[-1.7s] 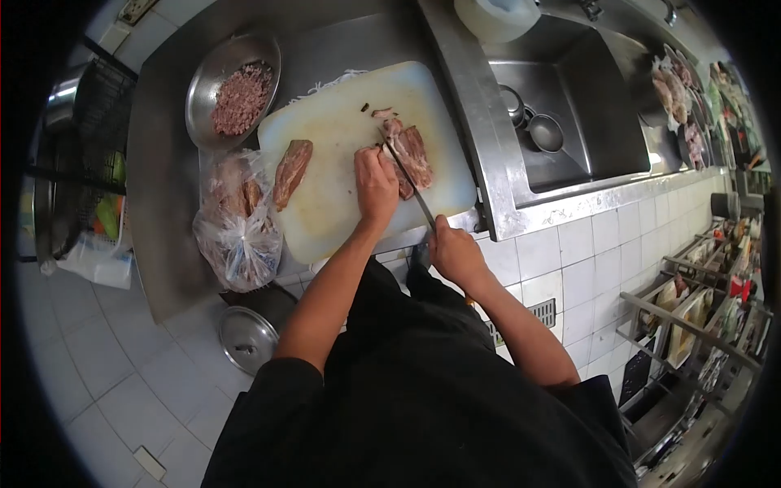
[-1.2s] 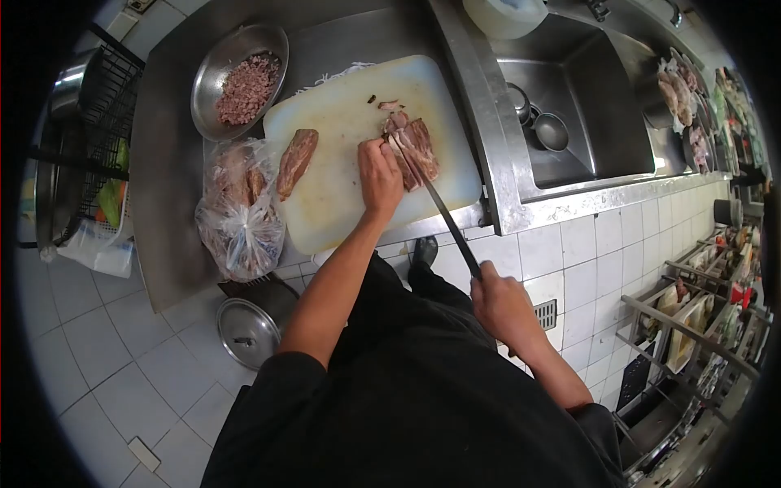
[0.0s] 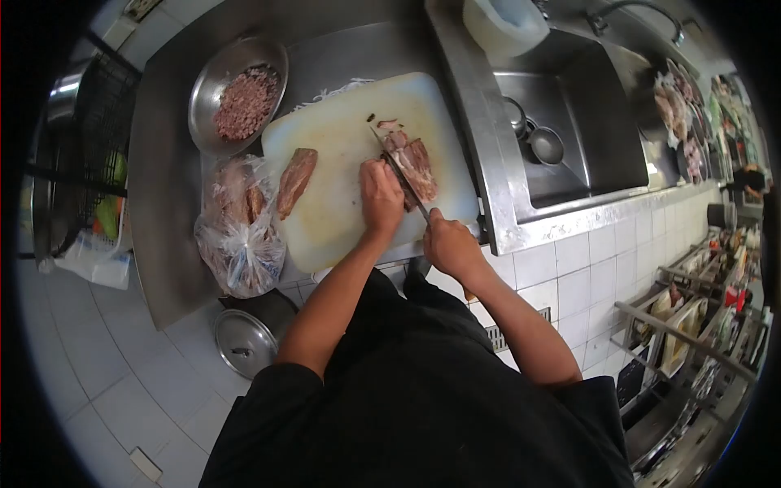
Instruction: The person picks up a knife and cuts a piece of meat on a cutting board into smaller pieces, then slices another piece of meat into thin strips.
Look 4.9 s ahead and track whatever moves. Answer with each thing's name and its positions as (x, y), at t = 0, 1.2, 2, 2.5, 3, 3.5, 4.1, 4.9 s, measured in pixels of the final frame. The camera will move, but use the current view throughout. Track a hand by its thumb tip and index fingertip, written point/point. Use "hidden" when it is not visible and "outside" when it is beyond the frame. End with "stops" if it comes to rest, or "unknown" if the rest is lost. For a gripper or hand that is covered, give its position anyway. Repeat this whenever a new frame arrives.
long knife with orange handle: (416, 201) (445, 251) (433, 241) (429, 227) (417, 205) (424, 219) (440, 245) (431, 235)
right hand: (433, 235)/(436, 224) (467, 302)/(471, 293) (448, 279)/(457, 272) (446, 261)/(453, 257) (432, 238)/(435, 228) (437, 255)/(442, 243) (458, 286)/(462, 278) (444, 265)/(451, 262)

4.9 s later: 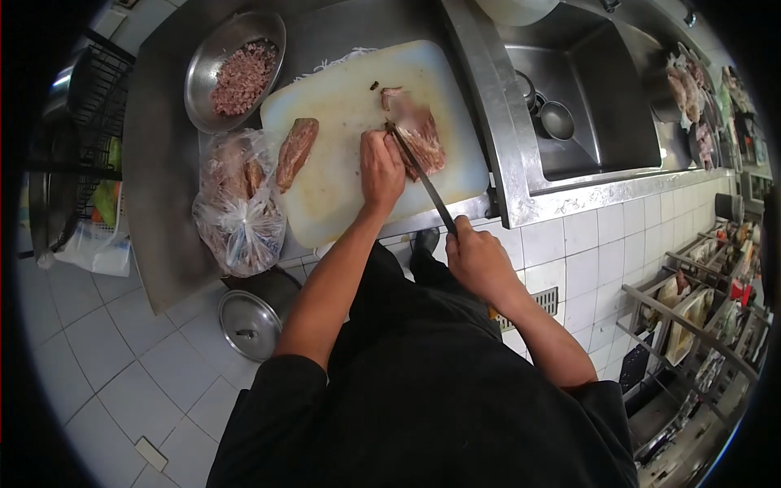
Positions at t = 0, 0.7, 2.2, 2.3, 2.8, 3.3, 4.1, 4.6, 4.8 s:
long knife with orange handle: (439, 205) (435, 199) (438, 209) (440, 214) (441, 214) (473, 239) (420, 169) stops
right hand: (453, 238)/(461, 235) (451, 235)/(460, 233) (454, 248)/(458, 237) (459, 261)/(465, 250) (457, 254)/(461, 244) (495, 293)/(502, 285) (423, 190)/(434, 188) (437, 206)/(443, 201) (435, 199)/(439, 192)

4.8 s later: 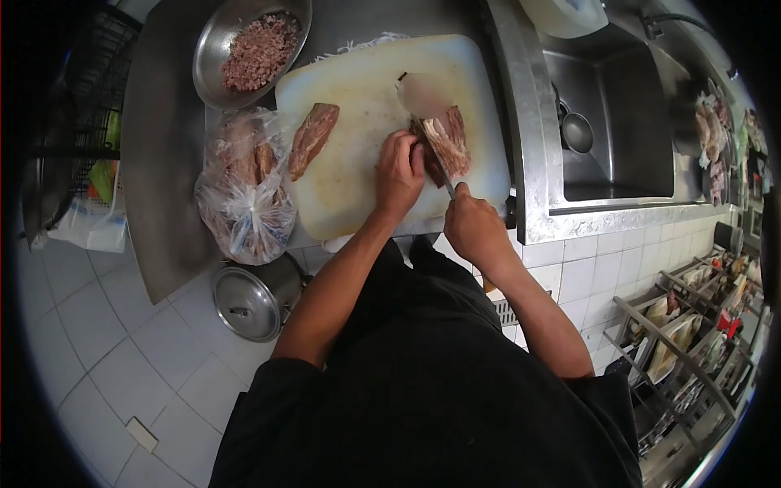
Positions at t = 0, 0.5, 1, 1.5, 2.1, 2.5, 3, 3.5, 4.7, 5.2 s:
long knife with orange handle: (447, 179) (453, 197) (452, 202) (447, 198) (433, 162) (477, 252) (454, 190) (444, 180) (448, 191) (452, 196)
left hand: (417, 146)/(414, 138) (417, 146)/(414, 138) (416, 146)/(413, 139) (420, 149)/(417, 144) (421, 149)/(417, 150) (418, 150)/(414, 148) (420, 162)/(415, 153) (418, 161)/(417, 153) (416, 159)/(414, 150) (420, 167)/(417, 153)
right hand: (457, 208)/(461, 199) (460, 226)/(467, 222) (462, 234)/(469, 227) (460, 234)/(465, 225) (447, 198)/(456, 192) (497, 304)/(506, 300) (463, 223)/(471, 219) (451, 203)/(461, 196) (457, 224)/(466, 219) (462, 230)/(471, 226)

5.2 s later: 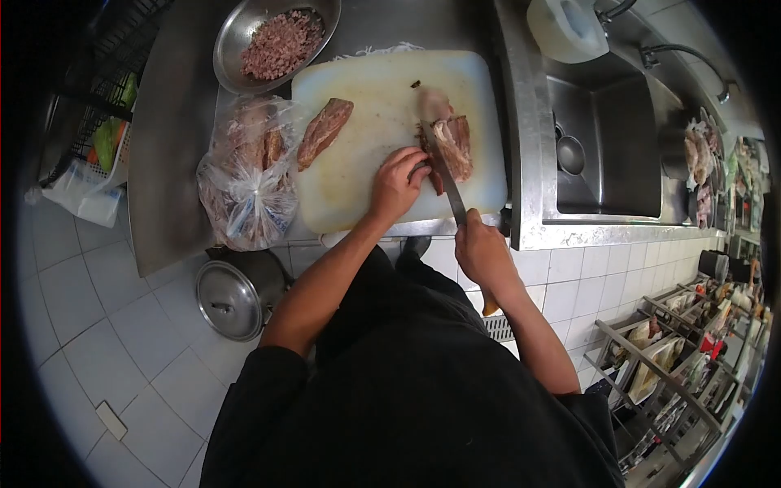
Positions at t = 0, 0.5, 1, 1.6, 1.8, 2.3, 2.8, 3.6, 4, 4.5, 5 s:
long knife with orange handle: (454, 198) (452, 201) (447, 189) (448, 197) (446, 196) (444, 194) (445, 195) (440, 190) (441, 188) (442, 191) (458, 235)
left hand: (425, 169)/(424, 155) (425, 169)/(424, 155) (426, 170)/(425, 165) (425, 169)/(426, 162) (425, 168)/(426, 161) (425, 168)/(424, 162) (484, 109)/(488, 84) (478, 103)/(481, 78) (422, 163)/(419, 148) (429, 171)/(431, 161) (429, 172)/(431, 163)
right hand: (462, 231)/(470, 228) (458, 234)/(467, 232) (455, 223)/(463, 220) (453, 232)/(463, 229) (451, 229)/(461, 226) (451, 226)/(457, 220) (449, 225)/(458, 223) (450, 227)/(453, 219) (451, 220)/(454, 215) (447, 218)/(453, 212) (466, 273)/(474, 268)

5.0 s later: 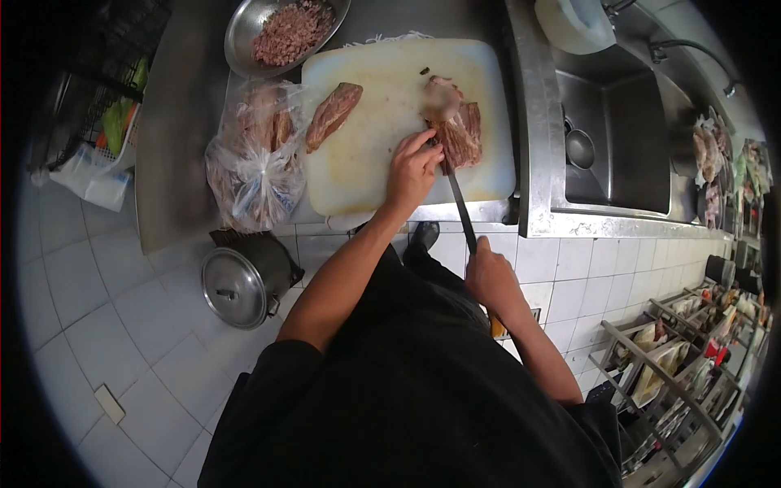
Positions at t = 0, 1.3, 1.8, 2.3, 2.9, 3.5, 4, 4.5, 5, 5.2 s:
long knife with orange handle: (465, 220) (524, 258) (524, 264) (520, 265) (523, 266) (510, 254) (510, 247) (509, 234) (498, 196) (495, 187)
small pale meat trimmings: (442, 89) (442, 89) (447, 95) (449, 95) (447, 95) (444, 76) (385, 161) stops
left hand: (437, 156)/(439, 147) (482, 142)/(487, 118) (435, 94)/(447, 83) (447, 96)/(451, 90) (453, 98)/(449, 88) (446, 71)/(442, 65) (387, 159)/(391, 150) (471, 138)/(474, 126) (469, 131)/(472, 116) (468, 130)/(471, 114)
right hand: (473, 258)/(481, 254) (524, 299)/(529, 305) (523, 305)/(527, 307) (519, 303)/(522, 305) (521, 304)/(523, 306) (511, 291)/(514, 293) (511, 285)/(514, 286) (509, 273)/(515, 272) (499, 231)/(507, 229) (499, 226)/(506, 225)

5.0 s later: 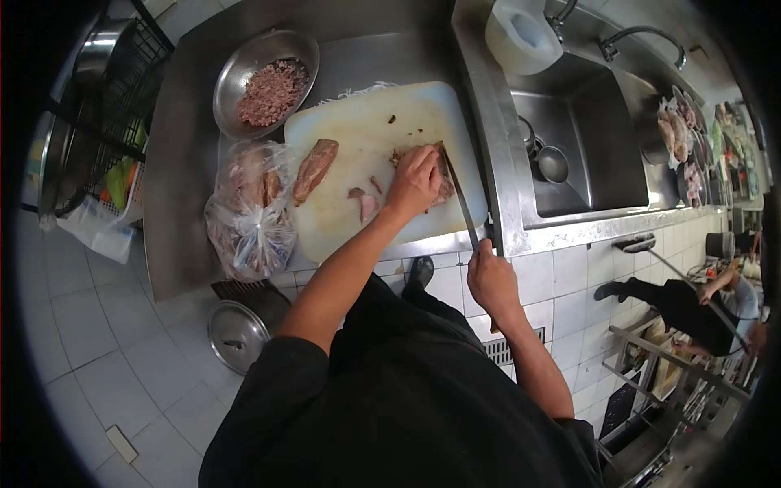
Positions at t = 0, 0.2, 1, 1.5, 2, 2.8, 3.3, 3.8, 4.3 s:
long knife with orange handle: (470, 224) (466, 216) (465, 198) (467, 221) (450, 172) (460, 202) (451, 187) (451, 174) (461, 185)
right hand: (475, 256)/(483, 253) (474, 251)/(481, 250) (470, 229)/(478, 225) (476, 262)/(485, 258) (456, 202)/(463, 197) (469, 235)/(475, 231) (458, 220)/(464, 213) (456, 201)/(461, 197) (468, 215)/(474, 207)

